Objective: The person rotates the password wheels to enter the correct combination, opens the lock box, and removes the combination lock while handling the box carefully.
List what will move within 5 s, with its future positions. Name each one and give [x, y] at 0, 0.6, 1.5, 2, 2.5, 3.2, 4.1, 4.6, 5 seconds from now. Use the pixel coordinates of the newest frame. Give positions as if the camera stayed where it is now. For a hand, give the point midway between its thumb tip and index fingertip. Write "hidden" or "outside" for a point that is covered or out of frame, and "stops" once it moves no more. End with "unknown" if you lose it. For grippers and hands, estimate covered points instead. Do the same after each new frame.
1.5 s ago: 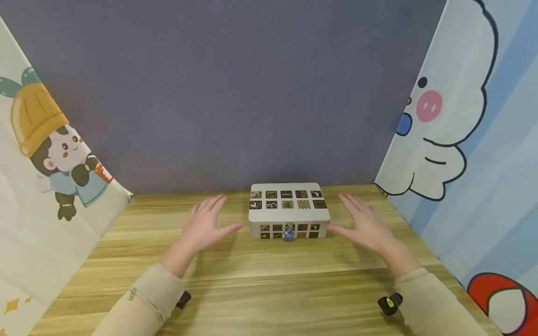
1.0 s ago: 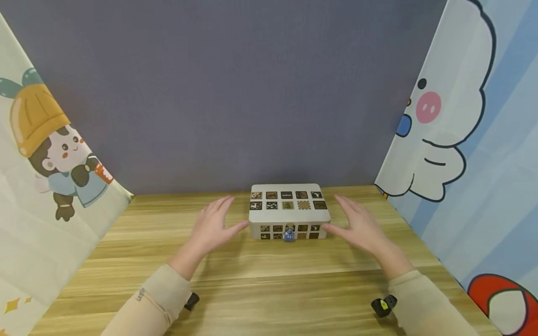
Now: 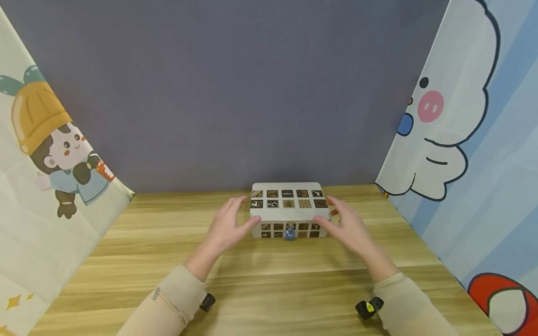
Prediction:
left hand: [254, 207] [259, 211] [268, 225] [271, 228] [277, 232] [280, 234] [284, 239] stops
right hand: [324, 208] [319, 214] [310, 230] [306, 234] [303, 238] [301, 239] [297, 242] stops

